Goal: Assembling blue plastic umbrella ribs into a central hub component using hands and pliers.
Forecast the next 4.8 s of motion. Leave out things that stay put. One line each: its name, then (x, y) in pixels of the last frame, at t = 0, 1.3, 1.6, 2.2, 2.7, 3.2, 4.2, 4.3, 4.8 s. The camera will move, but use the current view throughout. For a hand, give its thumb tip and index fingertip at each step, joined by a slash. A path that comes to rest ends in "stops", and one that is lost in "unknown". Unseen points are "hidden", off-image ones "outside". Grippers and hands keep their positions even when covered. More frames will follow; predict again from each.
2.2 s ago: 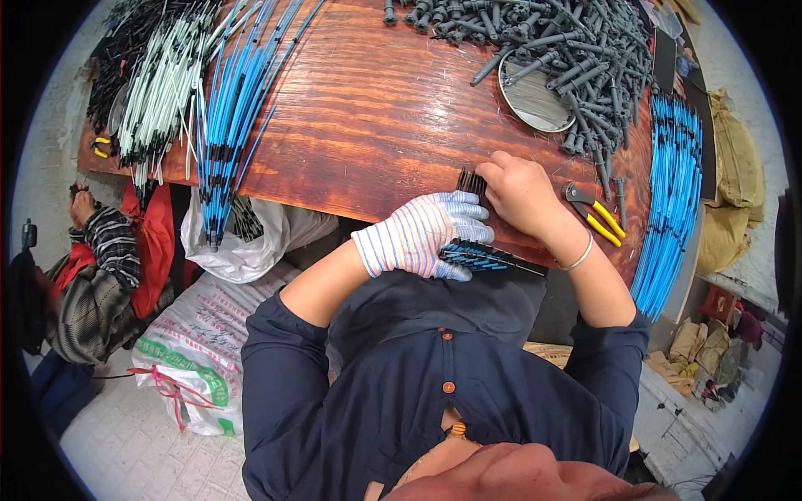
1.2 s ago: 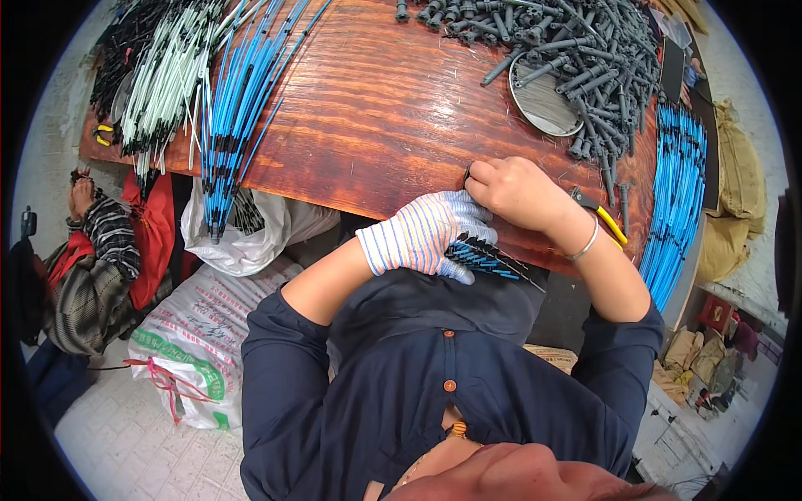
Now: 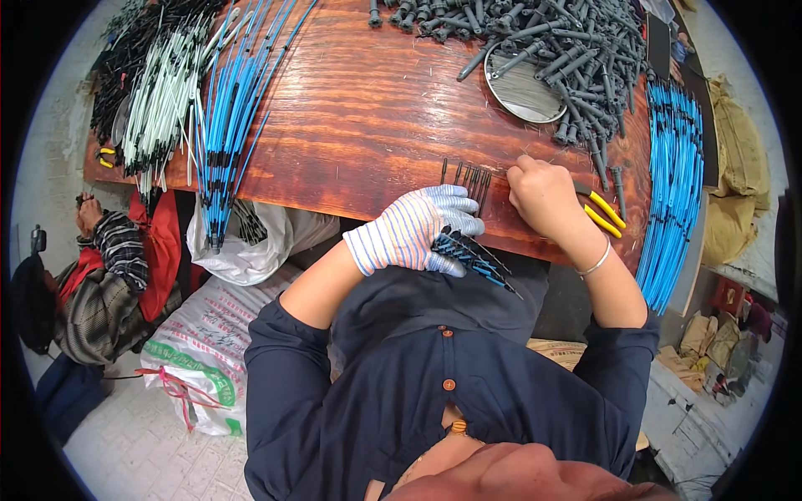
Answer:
bundle of blue umbrella ribs: (461, 243) (461, 242) (457, 244) (453, 240) (458, 239) (463, 292) (469, 301) (462, 298) (459, 289)
left hand: (456, 278)/(478, 230) (460, 272)/(482, 230) (457, 274)/(477, 231) (460, 270)/(481, 221) (456, 235)/(477, 212) (464, 307)/(473, 286) (437, 317)/(471, 249) (373, 312)/(462, 241) (352, 272)/(492, 242)
right hand: (517, 187)/(521, 183) (494, 185)/(485, 163) (496, 221)/(504, 187) (441, 282)/(466, 210) (430, 253)/(435, 227) (442, 326)/(437, 300) (452, 308)/(446, 294) (448, 304)/(441, 291) (441, 302)/(434, 275)

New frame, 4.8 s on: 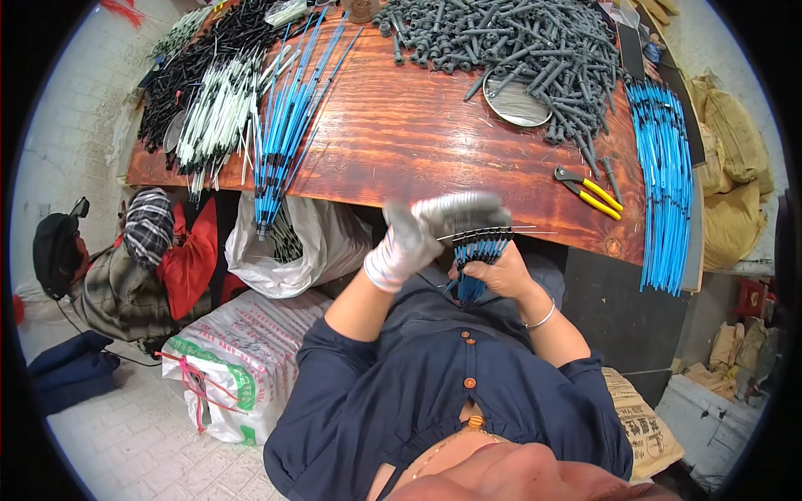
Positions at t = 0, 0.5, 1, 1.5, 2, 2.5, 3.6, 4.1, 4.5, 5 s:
bundle of blue umbrella ribs: (476, 258) (470, 255) (487, 225) (492, 224) (487, 214) (531, 270) (448, 242) (443, 244) stops
gray plastic hub: hidden hidden hidden (435, 32) (512, 150) (536, 187) (390, 194) (382, 191) (389, 197) (389, 207)
left hand: (389, 199)/(496, 202) (531, 218)/(547, 234) (434, 91)/(425, 72) (442, 54)/(446, 36) (457, 160)/(455, 122) (533, 209)/(537, 177) (371, 197)/(387, 165) (355, 190)/(384, 170) (363, 198)/(386, 177) (364, 210)/(383, 187)
right hand: (461, 268)/(454, 249) (455, 263)/(450, 241) (477, 227)/(472, 225) (479, 228)/(471, 223) (476, 213)/(472, 215) (519, 274)/(510, 268) (433, 247)/(434, 246) (427, 247)/(429, 247) stops

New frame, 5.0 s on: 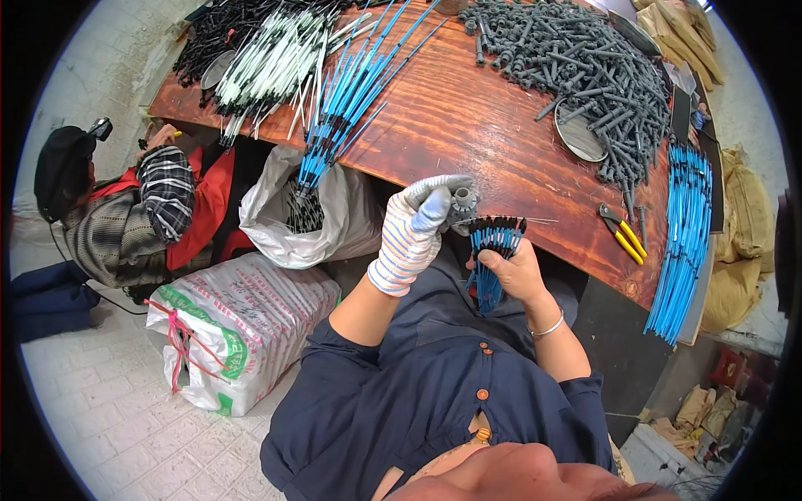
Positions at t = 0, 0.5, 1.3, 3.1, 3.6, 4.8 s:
bundle of blue umbrella ribs: (491, 252) (492, 251) (492, 256) (480, 268) (471, 246) (466, 251)
gray plastic hub: (462, 202) (467, 204) (464, 225) (455, 251) (447, 209) (443, 219)
left hand: (447, 198)/(461, 181) (484, 229)/(469, 179) (484, 253)/(474, 206) (464, 253)/(467, 218) (463, 234)/(450, 199) (470, 239)/(451, 197)
right hand: (478, 253)/(475, 253) (474, 254)/(471, 250) (472, 259)/(475, 250) (480, 277)/(478, 286) (468, 256)/(475, 245) (470, 259)/(473, 244)

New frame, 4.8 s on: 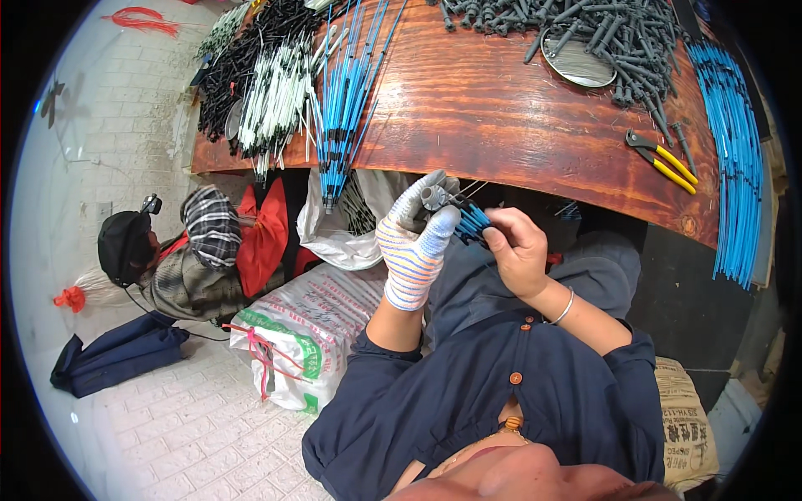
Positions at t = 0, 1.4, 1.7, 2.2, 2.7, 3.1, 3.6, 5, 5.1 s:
bundle of blue umbrella ribs: (471, 223) (460, 234) (461, 238) (495, 257) (501, 244) (504, 243) (513, 244) (509, 261) (515, 268)
gray plastic hub: (435, 198) (436, 229) (440, 235) (465, 232) (482, 236) (487, 240) (499, 243) (494, 259) (504, 267)
yellow-handled pliers: (660, 159) (660, 159) (660, 159) (657, 158) (632, 181) (557, 233) (561, 233) (553, 278) (561, 305)
left hand: (457, 212)/(438, 174) (476, 227)/(460, 211) (482, 239)/(472, 229) (506, 236)/(492, 219) (519, 252)/(515, 231) (523, 262)/(522, 207) (530, 255)/(526, 211) (515, 309)/(525, 246) (516, 316)/(530, 256)
right hand: (484, 229)/(485, 213) (479, 249)/(476, 242) (483, 255)/(483, 252) (684, 187)/(679, 158) (646, 208)/(642, 191) (600, 247)/(577, 217) (618, 242)/(591, 204) (583, 299)/(586, 298) (582, 314)/(581, 324)

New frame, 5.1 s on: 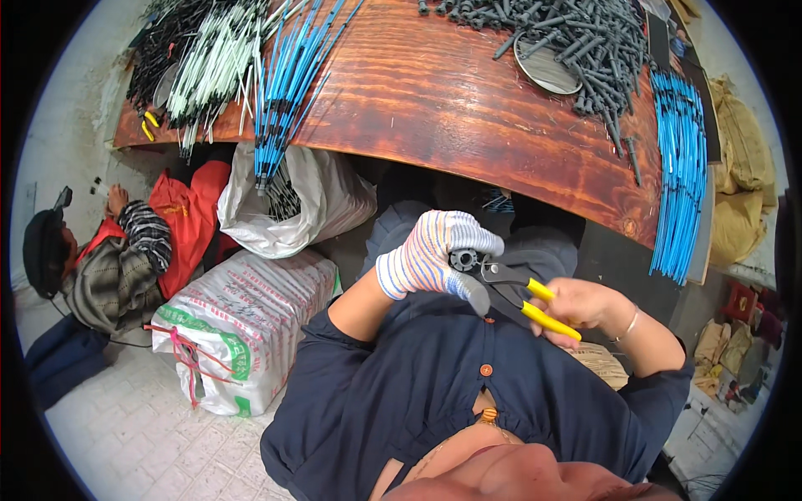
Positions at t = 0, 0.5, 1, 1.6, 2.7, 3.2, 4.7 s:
gray plastic hub: (465, 259) (462, 257) (461, 250) (465, 261) (453, 249) (441, 262) (450, 262)
yellow-handled pliers: (524, 297) (532, 290) (528, 260) (536, 266) (517, 261) (517, 261) (515, 280)
left hand: (480, 309)/(491, 249) (491, 299)/(494, 248) (496, 288)/(497, 242) (492, 309)/(499, 248) (497, 281)/(483, 213) (468, 306)/(486, 231) (475, 311)/(491, 250)
right hand: (542, 304)/(536, 313) (541, 316)/(535, 293) (536, 292)/(551, 257) (554, 277)/(574, 286) (530, 288)/(529, 257) (535, 280)/(528, 261) (528, 309)/(538, 302)

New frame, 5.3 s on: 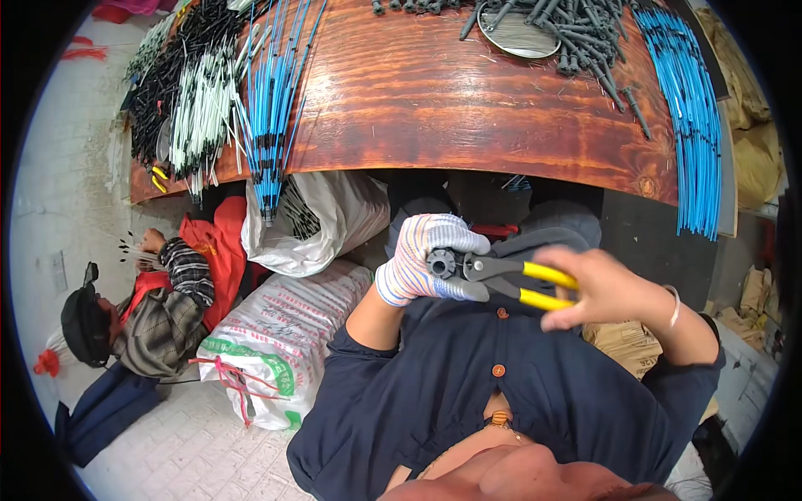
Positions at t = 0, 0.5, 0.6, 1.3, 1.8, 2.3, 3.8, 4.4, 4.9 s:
bundle of blue umbrella ribs: (457, 263) (463, 255) (468, 265) (476, 259) (473, 257) (474, 248) (482, 221) (455, 239) (451, 254)
gray plastic hub: (441, 263) (446, 254) (454, 267) (460, 261) (457, 257) (455, 249) hidden hidden hidden
yellow-handled pliers: (516, 279) (525, 262) (528, 287) (536, 254) (522, 262) (534, 259) (598, 131) stops
left hand: (481, 310)/(484, 245) (482, 310)/(484, 239) (482, 317)/(492, 246) (502, 308)/(496, 239) (503, 303)/(496, 239) (509, 285)/(490, 226) (464, 280)/(462, 211) (445, 271)/(447, 242) (455, 272)/(453, 237)
right hand: (548, 307)/(546, 273) (549, 296)/(548, 276) (550, 306)/(548, 307) (569, 272)/(555, 235) (527, 278)/(537, 268) (542, 281)/(560, 271) (473, 267)/(472, 249) (461, 272)/(460, 258) (475, 263)/(461, 227)

